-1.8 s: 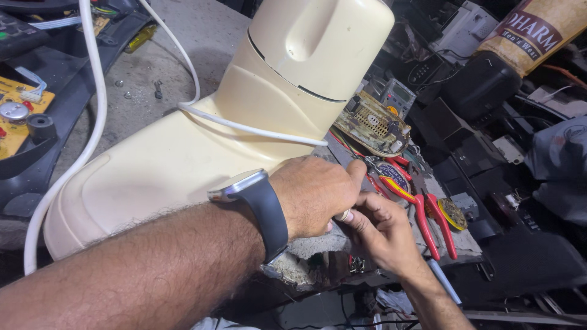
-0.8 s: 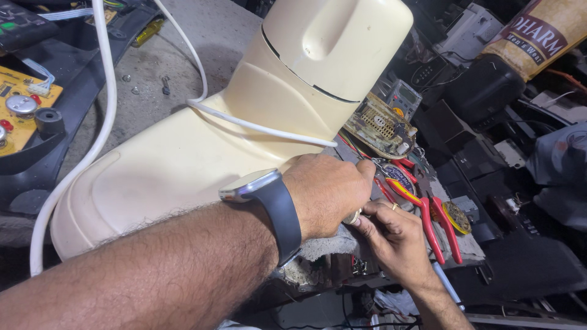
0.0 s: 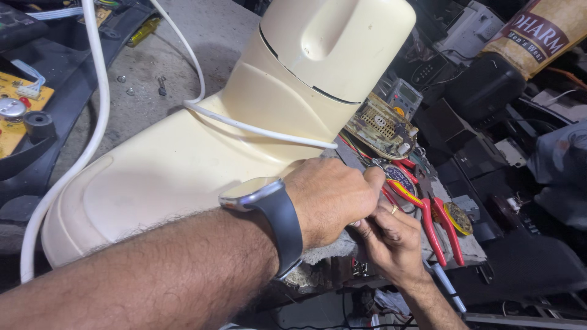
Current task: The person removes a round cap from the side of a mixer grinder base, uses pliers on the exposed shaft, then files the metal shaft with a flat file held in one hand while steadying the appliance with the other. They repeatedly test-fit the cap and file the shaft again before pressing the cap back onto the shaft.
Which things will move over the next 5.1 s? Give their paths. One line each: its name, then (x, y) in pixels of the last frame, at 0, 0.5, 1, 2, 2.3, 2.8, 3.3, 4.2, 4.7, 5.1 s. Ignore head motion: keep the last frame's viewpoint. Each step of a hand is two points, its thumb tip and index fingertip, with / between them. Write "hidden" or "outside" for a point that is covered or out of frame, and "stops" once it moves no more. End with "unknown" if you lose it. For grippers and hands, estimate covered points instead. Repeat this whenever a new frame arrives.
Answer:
left hand: (342, 218)/(355, 180) (353, 219)/(364, 183) (339, 220)/(355, 186) (334, 221)/(349, 175) (342, 221)/(355, 179) (340, 223)/(359, 176) (339, 225)/(356, 179) (342, 222)/(358, 180) (336, 222)/(354, 178) (323, 223)/(343, 184)

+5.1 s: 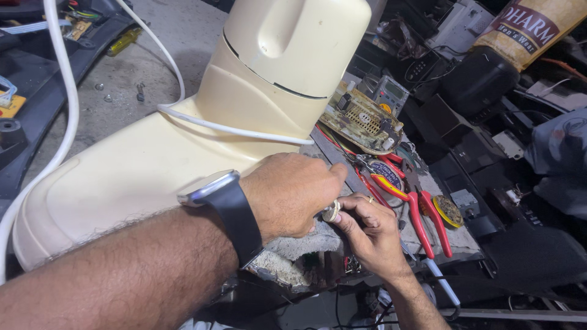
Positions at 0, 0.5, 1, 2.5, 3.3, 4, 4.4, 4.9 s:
round cream knob cap: (333, 211) (346, 194) (330, 182) stops
flat metal file: (347, 174) (347, 174) (347, 174) (355, 171) (299, 278) (310, 254) (330, 195) (304, 232)
black rotary switch with metal shaft: (323, 213) (322, 200) (310, 212) (305, 208) (305, 212) stops
left hand: (305, 220)/(324, 180) (305, 236)/(297, 208) (300, 237)/(291, 209) (304, 237)/(290, 202) (306, 236)/(282, 212) (302, 241)/(289, 221) (302, 239)/(285, 215) (303, 239)/(286, 211)
right hand: (334, 217)/(333, 205) (344, 202)/(344, 190) (365, 195)/(376, 185) (371, 205)/(372, 212) outside/(315, 314) (314, 314)/(321, 271) (342, 248)/(337, 217) (318, 301)/(316, 262)

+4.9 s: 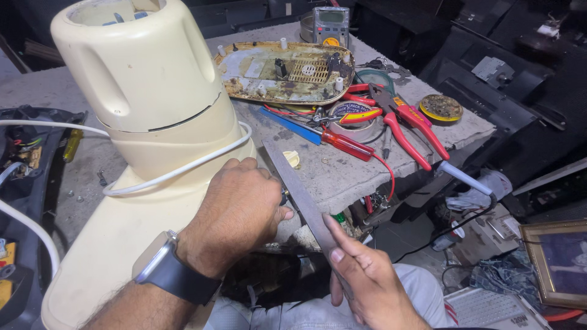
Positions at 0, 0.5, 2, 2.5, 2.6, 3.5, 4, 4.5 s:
flat metal file: (305, 206) (292, 183) (315, 225) (312, 193) (320, 192) (320, 215) stops
black rotary switch with metal shaft: (283, 197) (284, 197) (280, 195) (279, 192) (279, 191) (279, 183) (277, 183) (274, 182)
left hand: (290, 220)/(267, 203) (289, 219)/(268, 206) (289, 221)/(269, 196) (289, 215)/(273, 180) (287, 212)/(272, 178) (274, 204)/(263, 183) (279, 202)/(264, 184) (270, 196)/(263, 135)
right hand: (339, 260)/(330, 225) (321, 231)/(314, 198) (344, 278)/(337, 243) (333, 245)/(330, 212) (339, 251)/(339, 214) (342, 279)/(343, 235) (348, 270)/(348, 230) (352, 279)/(353, 238)

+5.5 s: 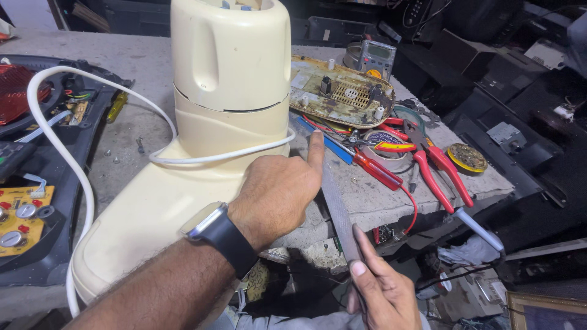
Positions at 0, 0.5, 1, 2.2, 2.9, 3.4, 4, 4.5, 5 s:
flat metal file: (337, 211) (335, 217) (335, 220) (326, 201) (317, 179) (357, 212) (341, 222) (330, 220) (336, 237)
left hand: (287, 197)/(310, 129) (292, 196)/(315, 138) (296, 195)/(321, 149) (294, 195)/(325, 131) (298, 195)/(331, 134) (293, 196)/(313, 141) (302, 210)/(293, 193) (303, 210)/(294, 198) (295, 202)/(295, 201)
right hand: (355, 267)/(355, 231) (348, 268)/(351, 236) (343, 259)/(345, 224) (341, 253)/(342, 221) (330, 211)/(330, 183) (373, 270)/(372, 234) (360, 276)/(356, 240) (350, 277)/(348, 240) (344, 268)/(341, 226)

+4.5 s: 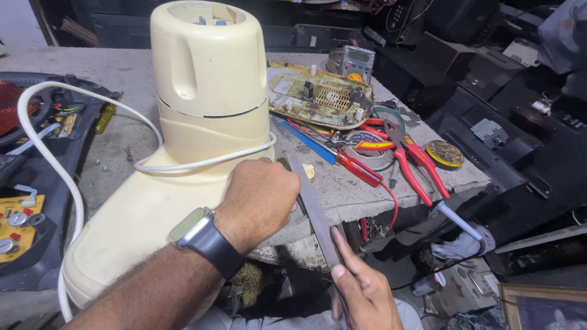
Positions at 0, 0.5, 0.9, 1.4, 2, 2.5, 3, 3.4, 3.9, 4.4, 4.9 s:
flat metal file: (317, 219) (323, 235) (319, 230) (310, 214) (339, 212) (315, 231) (309, 224) (303, 200) (338, 206) (365, 178) (329, 233)
left hand: (289, 210)/(280, 199) (281, 202)/(281, 201) (283, 201)/(282, 201) (284, 206)/(279, 203) (277, 203)/(275, 194) (283, 209)/(273, 196) (277, 202)/(278, 201) (277, 205)/(277, 203) (289, 208)/(278, 198) (277, 207)/(274, 202) (279, 204)/(278, 200)
right hand: (338, 272)/(336, 238) (332, 264)/(328, 225) (326, 257)/(322, 219) (322, 261)/(319, 224) (343, 274)/(355, 238) (330, 285)/(332, 255) (321, 275)/(322, 246) (317, 257)/(319, 223) (355, 255)/(359, 222) (390, 220)/(385, 189) (356, 299)/(357, 264)

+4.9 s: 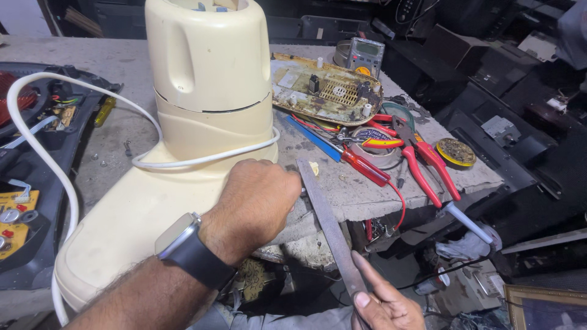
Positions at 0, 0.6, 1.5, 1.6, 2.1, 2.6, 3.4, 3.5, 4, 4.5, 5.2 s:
round cream knob cap: (313, 169) (313, 169) (313, 169) (313, 169) (313, 169) (309, 169) (317, 182) (319, 182) (328, 187) hidden hidden
flat metal file: (332, 232) (310, 200) (371, 147) stops
left hand: (281, 203)/(281, 199) (277, 207)/(278, 205) (293, 212)/(285, 192) (294, 212)/(287, 190) (292, 212)/(289, 190) (292, 212)/(284, 188) (294, 206)/(288, 199) (295, 206)/(291, 199) (303, 198)/(302, 193) (315, 202)/(319, 194) (307, 209)/(317, 192)
right hand: (359, 300)/(361, 265) (330, 253)/(328, 226) (378, 162)/(385, 144) (358, 168)/(363, 156) (310, 187)/(319, 197) (322, 170)/(318, 157) (324, 181)/(315, 179) (324, 182)/(315, 180) (329, 181)/(321, 178) (339, 182)/(331, 180) (347, 188)/(338, 183)

